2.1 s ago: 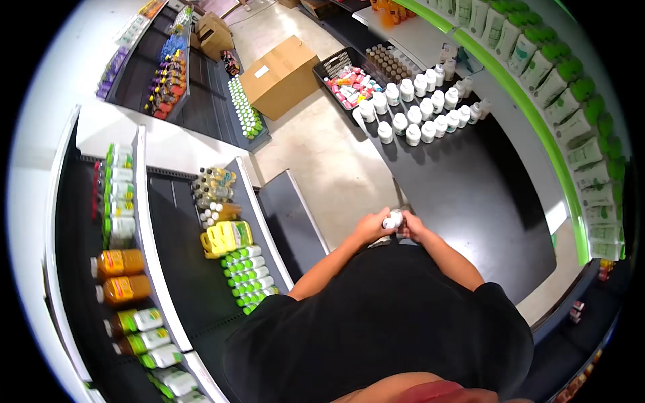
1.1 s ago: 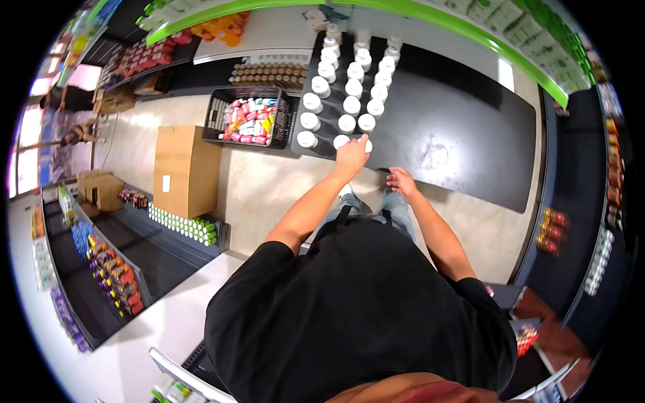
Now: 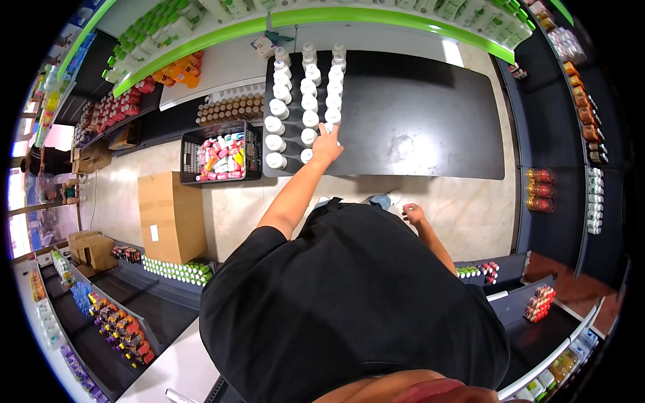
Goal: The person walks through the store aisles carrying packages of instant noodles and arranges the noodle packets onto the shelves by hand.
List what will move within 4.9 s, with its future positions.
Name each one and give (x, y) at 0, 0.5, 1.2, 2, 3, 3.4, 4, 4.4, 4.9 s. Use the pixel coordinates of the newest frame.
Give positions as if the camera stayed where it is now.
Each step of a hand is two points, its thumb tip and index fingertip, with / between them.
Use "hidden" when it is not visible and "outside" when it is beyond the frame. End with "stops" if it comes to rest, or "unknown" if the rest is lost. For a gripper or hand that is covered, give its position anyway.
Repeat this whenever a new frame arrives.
white plastic drink bottle: (330, 132) (332, 131) (335, 136) (342, 146) stops
left hand: (341, 149)/(335, 128) (345, 144)/(342, 131) (351, 146)/(349, 132) (464, 202)/(463, 197) (521, 258)/(519, 257) (516, 237)/(514, 236) (532, 220)/(529, 218) (556, 207)/(553, 207) (549, 217)/(544, 213)
right hand: (402, 206)/(401, 207) (403, 221)/(402, 222) (409, 225)/(408, 227) (450, 265)/(447, 265) (502, 301)/(499, 300) (518, 280)/(516, 279) (554, 264)/(552, 262) (569, 238)/(568, 237) (597, 228)/(598, 227)

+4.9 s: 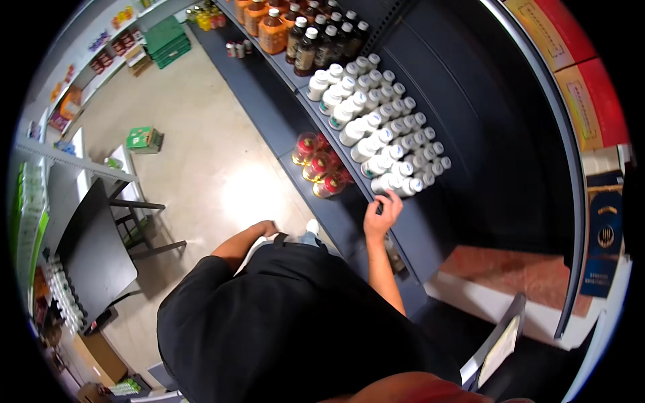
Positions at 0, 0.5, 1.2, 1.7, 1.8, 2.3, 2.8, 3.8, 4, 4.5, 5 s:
white plastic drink bottle: (386, 182) (388, 187) (294, 229) (239, 264) (232, 271) (189, 292) (163, 305) (114, 325) (112, 323) (93, 319) (85, 301)
left hand: (278, 235)/(274, 232) (379, 198)/(382, 177) (299, 251)/(288, 241) (247, 285)/(233, 275) (241, 290)/(228, 281) (192, 305)/(187, 300) (160, 313)/(162, 311) (111, 334)/(113, 332) (110, 332)/(110, 329) (93, 325)/(91, 322) (102, 327)/(103, 324)
right hand: (377, 201)/(378, 196) (383, 189)/(388, 180) (295, 227)/(299, 228) (228, 273)/(232, 264) (222, 284)/(224, 272) (174, 300)/(178, 293) (146, 314)/(150, 306) (104, 334)/(104, 327) (100, 328)/(103, 322) (83, 326)/(81, 319) (81, 310)/(76, 300)

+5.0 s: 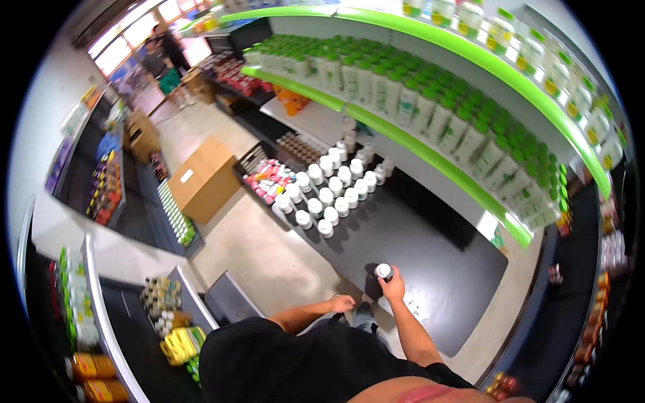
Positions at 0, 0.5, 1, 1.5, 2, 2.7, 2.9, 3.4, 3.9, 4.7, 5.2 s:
left hand: (353, 306)/(355, 304) (334, 314)/(335, 312) (455, 352)/(453, 351) (459, 349)/(457, 351) (533, 348)/(532, 347) (522, 325)/(519, 328) (535, 309)/(531, 311) (569, 226)/(567, 226) (553, 222)/(552, 226) (544, 147)/(542, 147) (532, 159)/(532, 164)
right hand: (380, 277)/(392, 266) (409, 360)/(409, 360) outside outside (502, 396)/(499, 396) (561, 312)/(559, 313) (564, 305)/(562, 305) (570, 281)/(568, 283) (572, 214)/(571, 215) (564, 187)/(563, 190) (543, 136)/(543, 139)

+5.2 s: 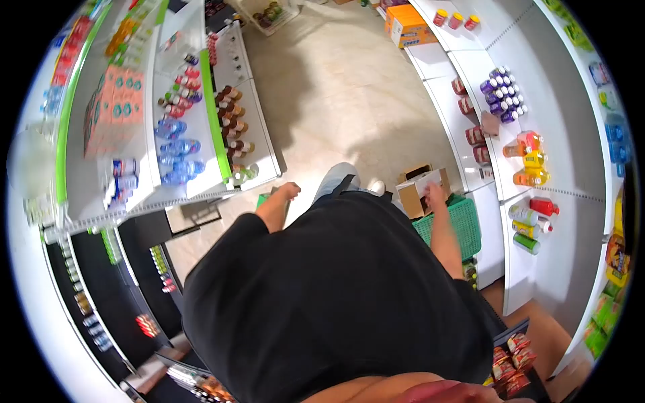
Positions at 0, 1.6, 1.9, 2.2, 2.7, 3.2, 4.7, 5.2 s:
left hand: (303, 189)/(300, 194) (364, 0)/(364, 3) (339, 10)/(340, 16) outside outside outside outside outside
right hand: (428, 181)/(425, 184) (434, 16)/(434, 19) (407, 10)/(409, 13) outside outside outside outside outside

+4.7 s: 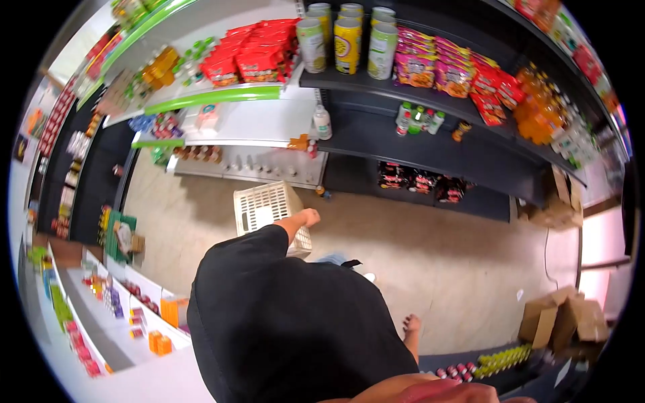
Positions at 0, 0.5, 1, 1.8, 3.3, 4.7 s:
left hand: (318, 222)/(317, 224) (308, 252)/(307, 251) (331, 257)/(331, 255) (350, 242)/(348, 244) (134, 115)/(117, 126) (305, 243)/(304, 244)
right hand: (412, 313)/(409, 314) (402, 246)/(400, 247) (405, 217)/(405, 219) (415, 221)/(415, 225) (422, 237)/(421, 240) (419, 235)/(418, 237)

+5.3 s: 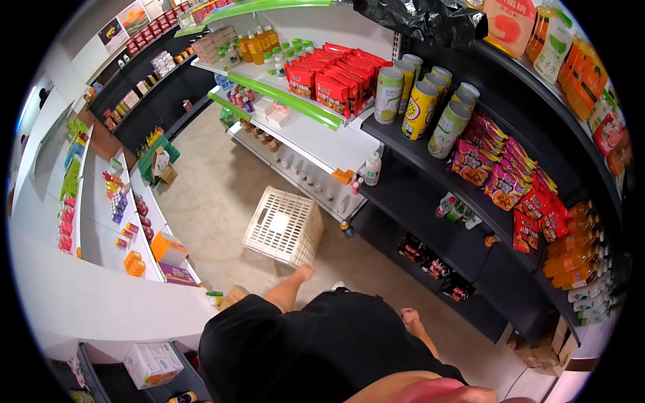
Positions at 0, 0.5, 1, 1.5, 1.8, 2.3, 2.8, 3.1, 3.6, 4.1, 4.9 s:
left hand: (316, 271)/(318, 271) (322, 279)/(320, 281) (326, 288)/(323, 292) (335, 279)/(331, 282) (357, 277)/(354, 278) (391, 302)/(389, 303) (434, 345)/(432, 344) (430, 357)/(427, 353) outside outside (357, 343)/(358, 345)
right hand: (401, 309)/(400, 311) (401, 308)/(400, 309) (401, 316)/(398, 316) (398, 319)/(396, 319) (381, 354)/(378, 354) (384, 372)/(381, 371) (367, 389)/(365, 388) (345, 387)/(347, 389) outside (382, 347)/(381, 343) (422, 276)/(421, 276)

